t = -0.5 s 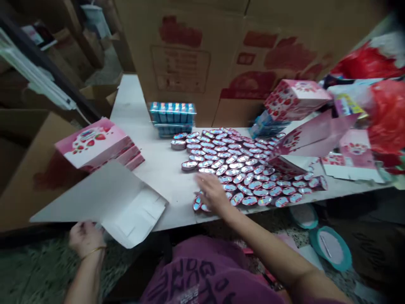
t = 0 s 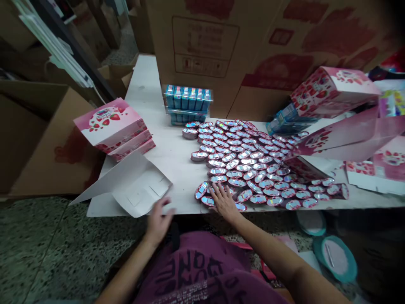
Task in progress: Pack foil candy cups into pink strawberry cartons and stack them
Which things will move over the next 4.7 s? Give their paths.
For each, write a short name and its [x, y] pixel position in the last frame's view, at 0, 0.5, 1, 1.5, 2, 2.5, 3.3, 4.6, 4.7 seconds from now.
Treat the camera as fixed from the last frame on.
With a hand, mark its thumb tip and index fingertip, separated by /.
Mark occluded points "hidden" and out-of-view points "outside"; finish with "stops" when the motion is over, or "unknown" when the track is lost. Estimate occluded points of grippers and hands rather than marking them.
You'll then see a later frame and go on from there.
pair of foil candy cups: hidden [202, 200] [198, 202] [202, 202] [143, 187] [146, 168] stops
pair of foil candy cups: hidden [196, 190] [187, 193] [190, 190] [185, 201] [160, 177] [156, 180] stops
pair of foil candy cups: hidden hidden hidden [200, 156] [200, 156] [200, 156] [183, 162] [128, 183] [128, 183]
left hand: [168, 207]/[164, 197] [199, 192]/[200, 182] [186, 194]/[186, 184] [189, 195]/[187, 183] [184, 208]/[181, 192] [160, 187]/[155, 170] [145, 196]/[121, 191] [120, 207]/[108, 204] [120, 210]/[108, 207]
right hand: [209, 207]/[209, 189] [212, 211]/[209, 189] [199, 211]/[194, 190] [205, 214]/[198, 194] [149, 193]/[131, 182] [190, 172]/[186, 166] [180, 170]/[183, 153] [181, 136]/[186, 124] [183, 134]/[188, 123]

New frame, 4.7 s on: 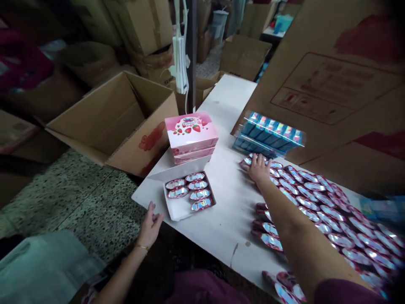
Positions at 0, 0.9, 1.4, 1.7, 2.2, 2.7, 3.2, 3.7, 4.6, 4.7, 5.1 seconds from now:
pink strawberry carton: [187, 191] [187, 191] [186, 192] [187, 192] [188, 191] [192, 203] [192, 206] [190, 204] [189, 196] [193, 200] [191, 196]
pair of foil candy cups: [249, 161] [199, 202] [178, 209] [180, 209] [180, 209] hidden hidden hidden hidden hidden hidden
left hand: [161, 212]/[151, 201] [164, 218]/[159, 207] [166, 215]/[161, 202] [165, 203]/[163, 191] [167, 194]/[167, 186] [171, 200]/[175, 189] [186, 228]/[183, 197] [184, 226]/[184, 204] [185, 216]/[181, 200] [181, 220]/[172, 205] [173, 213]/[170, 214]
right hand: [244, 163]/[254, 154] [202, 209]/[201, 183] [180, 222]/[171, 201] [207, 184]/[204, 177] [202, 186]/[199, 183] [203, 185]/[193, 181] [205, 223]/[190, 197] [203, 221]/[191, 199] [198, 213]/[195, 197] [208, 211]/[210, 197] [215, 202]/[216, 204]

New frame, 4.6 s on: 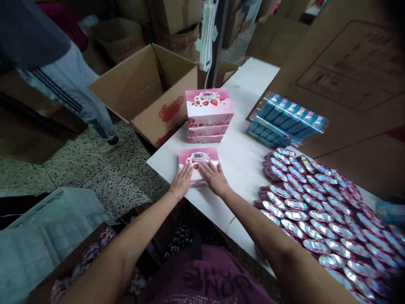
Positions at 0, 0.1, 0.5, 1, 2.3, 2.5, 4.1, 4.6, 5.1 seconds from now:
pink strawberry carton: [199, 165] [201, 169] [201, 165] [201, 166] [199, 164] [198, 163] hidden [215, 87] [215, 87]
pink strawberry carton: hidden hidden hidden hidden hidden hidden outside hidden [368, 235]
left hand: [192, 182]/[191, 167] [189, 183]/[182, 170] [183, 175]/[180, 176] [182, 179]/[180, 180] [191, 181]/[193, 163] [189, 181]/[194, 168] unknown
right hand: [204, 180]/[204, 166] [214, 179]/[218, 169] [222, 173]/[222, 175] [222, 175]/[220, 179] [208, 176]/[198, 168] [209, 180]/[199, 173] [265, 159]/[263, 154] unknown

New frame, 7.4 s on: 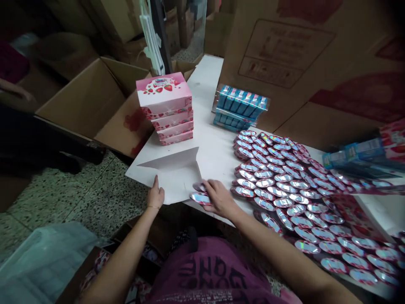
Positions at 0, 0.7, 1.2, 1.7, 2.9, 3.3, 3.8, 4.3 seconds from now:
pink strawberry carton: [174, 175] [178, 172] [179, 173] stops
pair of foil candy cups: [201, 193] [191, 166] stops
pair of foil candy cups: hidden [244, 177] [224, 182] [221, 184] [192, 185] [195, 179] stops
foil candy cup: hidden [241, 191] [223, 197] [221, 196] [174, 200] [176, 168] [173, 167] [173, 167]
pair of foil candy cups: hidden hidden hidden hidden hidden [260, 211] [251, 207] [219, 198]
left hand: [161, 188]/[155, 177] [166, 186]/[159, 174] [167, 186]/[159, 173] [227, 202]/[217, 186] [174, 204]/[171, 195] [174, 170]/[172, 167] [210, 192]/[211, 182] [171, 190]/[162, 181]
right hand: [203, 204]/[203, 181] [234, 192]/[242, 172] [221, 201]/[223, 178] [223, 193]/[220, 176] [195, 194]/[182, 183] [256, 203]/[259, 189] [250, 218]/[251, 201] [216, 208]/[217, 185]

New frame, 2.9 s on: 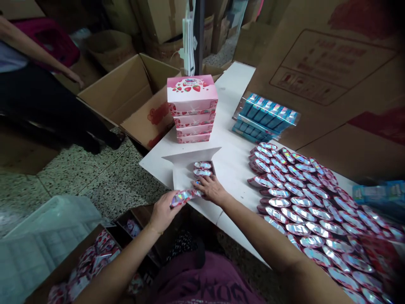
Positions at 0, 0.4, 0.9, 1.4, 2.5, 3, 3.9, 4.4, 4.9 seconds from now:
foil candy cup: [181, 198] [187, 167] [184, 165] stops
pair of foil candy cups: hidden [269, 231] [260, 224] [230, 207] [191, 174] [184, 173] stops
foil candy cup: hidden [261, 182] [261, 182] [261, 182] [247, 184] [182, 188] [187, 188] stops
left hand: [180, 202]/[179, 191] [185, 168]/[183, 165] [218, 197]/[220, 188] [179, 187]/[173, 176] [188, 182]/[187, 172] [170, 182]/[168, 175] [175, 177]/[174, 168] [178, 174]/[179, 167] [187, 188]/[179, 172]
right hand: [201, 196]/[190, 182] [266, 220]/[272, 206] [255, 235]/[259, 217] [222, 216]/[227, 191] [253, 187]/[249, 178] [184, 192]/[181, 182] [217, 173]/[214, 165] [208, 173]/[205, 170] [209, 171]/[207, 164]

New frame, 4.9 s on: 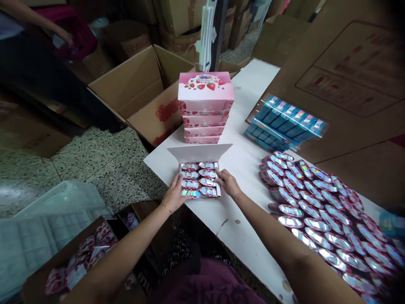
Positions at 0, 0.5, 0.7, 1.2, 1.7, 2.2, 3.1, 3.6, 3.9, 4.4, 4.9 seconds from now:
pink strawberry carton: [200, 176] [199, 179] [200, 185] [201, 184] [201, 186] [200, 181] [204, 180] [207, 176] stops
left hand: [190, 193]/[184, 174] [183, 174]/[184, 162] [182, 177]/[188, 170] [190, 203]/[193, 179] [184, 202]/[176, 191] [180, 196]/[176, 199] [185, 196]/[184, 198] [188, 193]/[185, 195] [187, 193]/[188, 195] [186, 192]/[190, 191] [190, 189]/[188, 192]
right hand: [216, 177]/[214, 169] [220, 168]/[211, 162] [219, 169]/[208, 166] [212, 204]/[202, 182] [221, 201]/[223, 194] [221, 194]/[220, 196] [213, 195]/[206, 181] [215, 193]/[209, 180] [214, 194]/[208, 180] [192, 192]/[186, 180] [211, 186]/[216, 171]

